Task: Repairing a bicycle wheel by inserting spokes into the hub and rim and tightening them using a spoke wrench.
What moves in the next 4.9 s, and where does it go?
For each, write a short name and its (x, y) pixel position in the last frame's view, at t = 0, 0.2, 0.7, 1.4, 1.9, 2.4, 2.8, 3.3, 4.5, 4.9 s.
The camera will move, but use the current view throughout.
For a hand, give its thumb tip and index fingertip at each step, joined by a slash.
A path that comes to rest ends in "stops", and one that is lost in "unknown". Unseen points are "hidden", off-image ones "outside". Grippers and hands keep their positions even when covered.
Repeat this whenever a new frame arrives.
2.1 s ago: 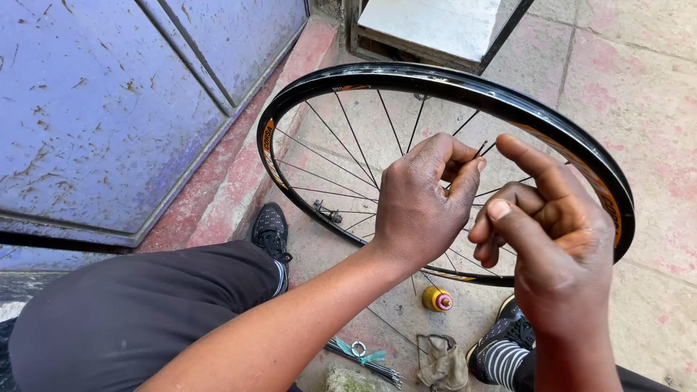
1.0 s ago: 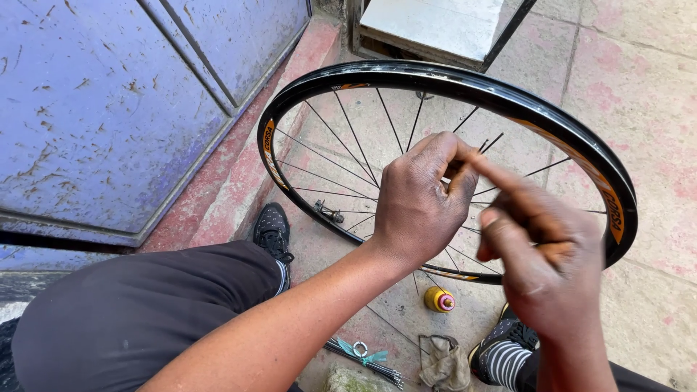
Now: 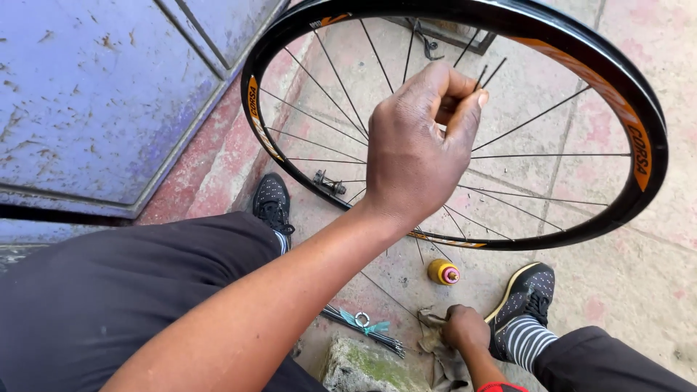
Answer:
black bicycle wheel: (452, 118) (453, 118) (453, 102) (439, 75) (426, 70) (416, 76) (410, 72) (409, 59) (405, 168) (401, 163)
left hand: (477, 97)/(473, 104) (475, 98)/(474, 102) (478, 92)/(475, 94) (452, 71)/(449, 74) (417, 59)/(415, 63) (418, 52)/(420, 51) (414, 47)/(414, 46) (410, 54)/(406, 55) (450, 199)/(453, 194) (465, 196)/(482, 191)
right hand: (452, 332)/(451, 325) (449, 329)/(446, 315) (390, 271)/(400, 277) (388, 256)/(392, 260) (397, 253)/(400, 255) (457, 231)/(447, 232) (493, 211)/(492, 213) (468, 216)/(470, 216) (608, 128)/(592, 158) (596, 116)/(582, 140)

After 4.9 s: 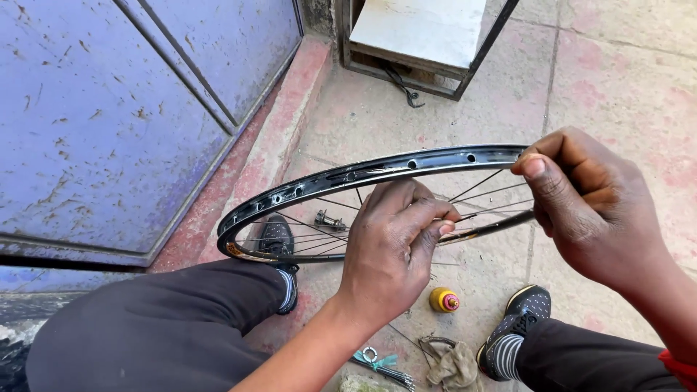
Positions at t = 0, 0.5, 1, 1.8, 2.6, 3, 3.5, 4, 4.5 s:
black bicycle wheel: (392, 205) (396, 211) (396, 208) (393, 191) (391, 175) (383, 168) (403, 177) (408, 175) (393, 178)
single loose spoke: (409, 341) (409, 341) (409, 341) (409, 341) (409, 341) (409, 341) (409, 341) (409, 341) (421, 323)
left hand: (442, 228)/(453, 223) (465, 222)/(473, 227) (472, 213)/(478, 196) (459, 173)/(457, 171) (438, 179)/(463, 159) (408, 166)/(429, 145) (399, 170)/(421, 150) (407, 167)/(430, 147) (408, 159)/(410, 151)
right hand: (529, 163)/(524, 179) (506, 176)/(498, 195) (587, 130)/(555, 155) (401, 336)/(400, 346) (387, 341)/(389, 339) (383, 349)/(387, 345) (384, 340)/(389, 331) (391, 330)/(393, 331) (410, 323)/(426, 322)

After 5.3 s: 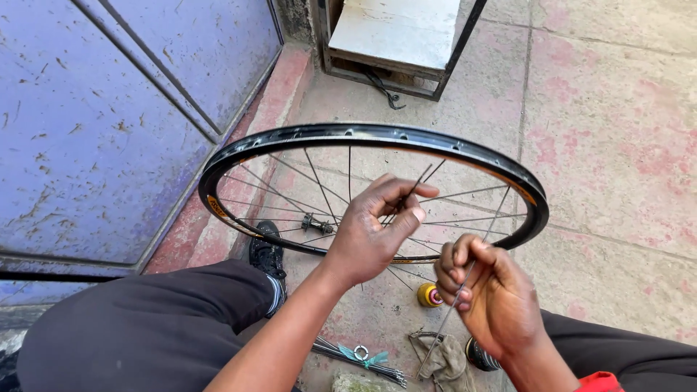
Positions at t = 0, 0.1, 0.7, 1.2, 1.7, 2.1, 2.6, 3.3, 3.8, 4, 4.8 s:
black bicycle wheel: (374, 195) (372, 196) (363, 207) (358, 187) (355, 186) (356, 188) (356, 188) (356, 186) (352, 180) stops
single loose spoke: (466, 281) (485, 272) (496, 209) (451, 238) (473, 234) (464, 225) (444, 230) (460, 255) (538, 211) (535, 213) (508, 208)
small silver spoke nipple: hidden hidden hidden hidden hidden hidden hidden hidden (419, 187) (412, 185) (404, 175)
left hand: (418, 216)/(435, 197) (424, 225)/(443, 208) (444, 215)/(454, 185) (436, 203)/(443, 149) (435, 211)/(440, 157) (442, 228)/(451, 189) (434, 224)/(439, 212) (426, 197)/(428, 194) (412, 186)/(418, 182) (407, 183)/(414, 179) (398, 177)/(407, 172)
right hand: (479, 241)/(467, 262) (497, 222)/(478, 239) (487, 167)/(473, 186) (474, 211)/(452, 209) (483, 205)/(448, 206) (469, 200)/(430, 194) (457, 197)/(423, 190) (462, 210)/(444, 250) (535, 203)/(514, 199) (535, 211)/(516, 200) (520, 206)/(504, 201)

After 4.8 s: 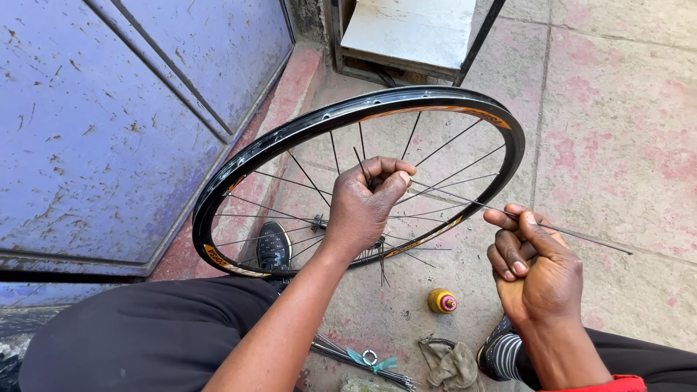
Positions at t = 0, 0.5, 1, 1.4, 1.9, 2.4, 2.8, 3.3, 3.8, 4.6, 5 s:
single loose spoke: (521, 217) (508, 217) (503, 220) (504, 220) (506, 219) (499, 225) (494, 229) (499, 230) (499, 232) (494, 231) (502, 231)
right hand: (534, 215)/(516, 209) (516, 216)/(507, 212) (516, 216)/(502, 220) (519, 215)/(504, 219) (519, 215)/(507, 217) (501, 222)/(499, 226) (503, 220)/(494, 235) (517, 217)/(492, 235) (511, 222)/(491, 234) (504, 221)/(482, 227) (513, 221)/(490, 228)

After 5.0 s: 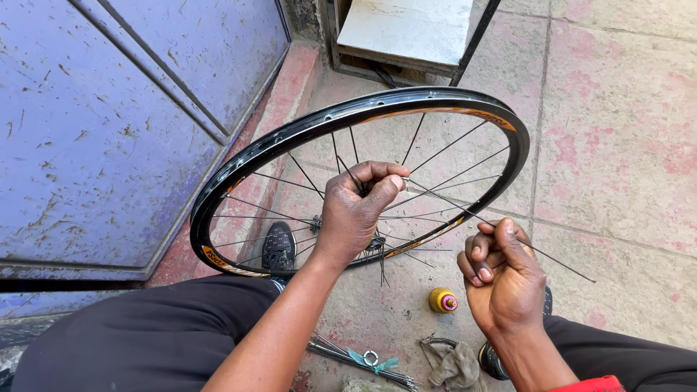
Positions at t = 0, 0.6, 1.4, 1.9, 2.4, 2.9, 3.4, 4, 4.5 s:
black bicycle wheel: (360, 183) (360, 182) (357, 179) (357, 181) (358, 180) (359, 181) (364, 184) (369, 195) (369, 200)
single loose spoke: (501, 230) (529, 223) (544, 226) (548, 224) (542, 230) (546, 230) (556, 217) (551, 173) (554, 82)
small silver spoke nipple: (405, 179) (406, 173) (400, 172) (402, 173) (403, 175) (405, 175) (418, 178) (450, 151) (457, 58)
left hand: (399, 186)/(406, 177) (398, 185)/(404, 174) (393, 176)/(401, 169) (394, 177)/(403, 170) (397, 179)/(404, 170) (398, 179)/(405, 171) (405, 184)/(413, 182) (407, 194)/(422, 218) (402, 197)/(410, 234)
right hand: (511, 220)/(489, 228) (529, 210)/(508, 215) (524, 214)/(512, 217) (513, 213)/(514, 209) (522, 201)/(518, 230) (512, 208)/(499, 216) (554, 199)/(525, 209) (594, 159)/(548, 173) (599, 56)/(553, 86)

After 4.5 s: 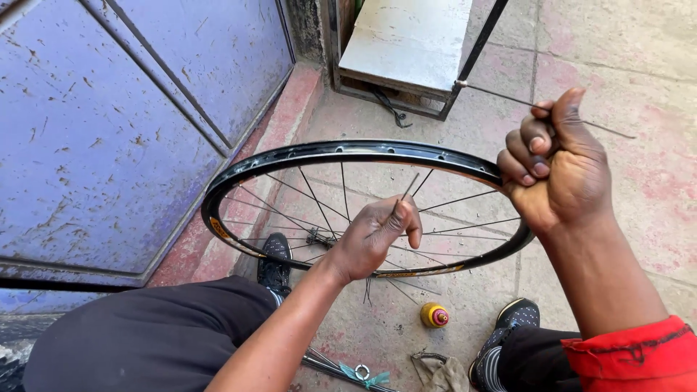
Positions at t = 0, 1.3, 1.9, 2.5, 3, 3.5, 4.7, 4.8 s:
black bicycle wheel: (376, 209) (369, 219) (378, 209) (377, 219) (381, 228) (382, 232) (385, 225) (383, 224)
single loose spoke: (548, 110) (553, 121) (554, 119) (548, 131) (553, 133) (560, 150) (563, 162) (563, 163)
small silver spoke nipple: (462, 84) (422, 118) (416, 124) (429, 156) (437, 189) (461, 207) (461, 203) hidden
left hand: (407, 207)/(412, 243) (433, 233)/(426, 218) (420, 225)/(426, 218) (413, 224)/(417, 166) (433, 250)/(446, 231) (437, 261)/(457, 192) (439, 236)/(446, 174) (437, 235)/(446, 173)
right hand: (587, 90)/(547, 113) (571, 97)/(537, 120) (567, 94)/(531, 121) (571, 105)/(537, 132) (591, 103)/(547, 140) (631, 113)/(592, 135) (533, 171)/(513, 184) (530, 176)/(510, 186)

